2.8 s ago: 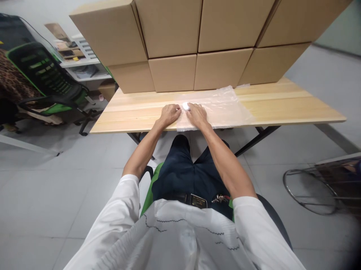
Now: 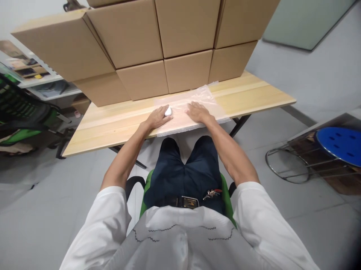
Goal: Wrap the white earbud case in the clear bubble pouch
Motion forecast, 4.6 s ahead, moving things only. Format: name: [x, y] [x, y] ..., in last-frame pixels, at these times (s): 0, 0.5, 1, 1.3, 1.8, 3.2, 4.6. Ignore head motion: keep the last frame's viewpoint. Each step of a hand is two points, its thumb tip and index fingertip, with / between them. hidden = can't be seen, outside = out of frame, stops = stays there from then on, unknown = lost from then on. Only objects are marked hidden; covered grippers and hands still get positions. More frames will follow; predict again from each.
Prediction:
right hand: [185, 110]/[188, 103] [202, 102]/[206, 97] [202, 103]/[205, 98] [202, 102]/[207, 97] [196, 104]/[200, 98] [200, 99]/[205, 95] [200, 94]/[202, 87]

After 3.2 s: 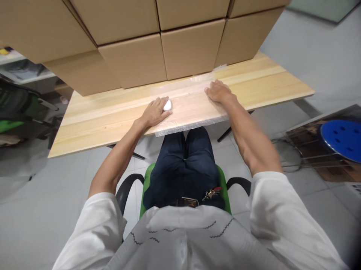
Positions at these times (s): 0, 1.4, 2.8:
right hand: [203, 87]/[209, 81] [203, 82]/[205, 72] [220, 98]/[220, 93]

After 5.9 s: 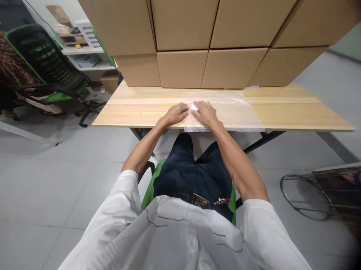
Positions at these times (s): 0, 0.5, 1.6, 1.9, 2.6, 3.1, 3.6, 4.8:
right hand: [192, 111]/[192, 104] [192, 111]/[192, 103] [190, 124]/[185, 124] [198, 115]/[189, 114] [204, 100]/[197, 102] [202, 101]/[195, 108] [200, 102]/[196, 107] [200, 109]/[195, 107]

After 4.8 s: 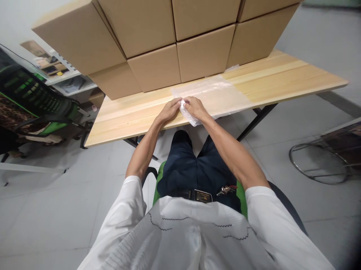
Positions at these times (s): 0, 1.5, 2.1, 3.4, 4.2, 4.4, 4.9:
white earbud case: [183, 103] [183, 103] [183, 103] [182, 107] [190, 112] [193, 112] [193, 113]
clear bubble pouch: [211, 98] [211, 98] [211, 99] [211, 98] [196, 96] stops
left hand: [180, 103]/[185, 99] [189, 101]/[188, 90] [188, 109]/[186, 91] unknown
right hand: [185, 105]/[180, 104] [183, 109]/[179, 101] [185, 112]/[180, 103] [179, 113]/[180, 104] [191, 117]/[186, 111] [192, 118]/[187, 105] [196, 116]/[188, 112]

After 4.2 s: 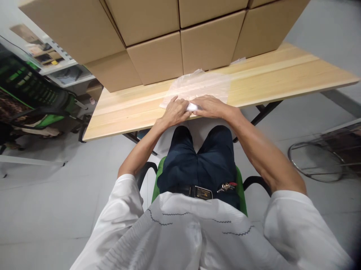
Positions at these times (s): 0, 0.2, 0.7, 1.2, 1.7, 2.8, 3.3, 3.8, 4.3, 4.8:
white earbud case: [192, 107] [196, 108] [196, 108] [198, 104] [198, 102] [198, 101] [199, 101] stops
left hand: [189, 112]/[188, 109] [193, 113]/[191, 109] [194, 112]/[193, 110] [195, 105]/[193, 110] [193, 96]/[189, 106] [199, 101]/[193, 105] [198, 99]/[192, 108] [201, 101]/[200, 98] [196, 101]/[198, 96] [203, 108]/[201, 97]
right hand: [193, 112]/[188, 106] [194, 114]/[190, 100] [199, 112]/[191, 108] [198, 106]/[195, 105] [202, 104]/[200, 106] [201, 100]/[200, 107] [193, 105]/[192, 98] [198, 102]/[195, 99] [199, 103]/[195, 98] [194, 102]/[196, 104]

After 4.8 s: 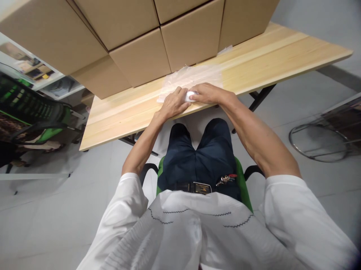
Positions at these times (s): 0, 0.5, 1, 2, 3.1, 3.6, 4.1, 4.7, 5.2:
left hand: [193, 103]/[191, 93] [188, 104]/[188, 95] [189, 103]/[188, 99] [189, 104]/[186, 100] [164, 102]/[168, 98] [170, 95]/[168, 92] [187, 105]/[189, 93] [186, 103]/[190, 99] [188, 100]/[187, 102]
right hand: [183, 99]/[186, 100] [191, 94]/[188, 92] [188, 91]/[191, 95] [190, 97]/[185, 94] [188, 103]/[182, 94] [188, 102]/[182, 95] [190, 104]/[183, 93] [193, 103]/[188, 100] [192, 99]/[191, 101]

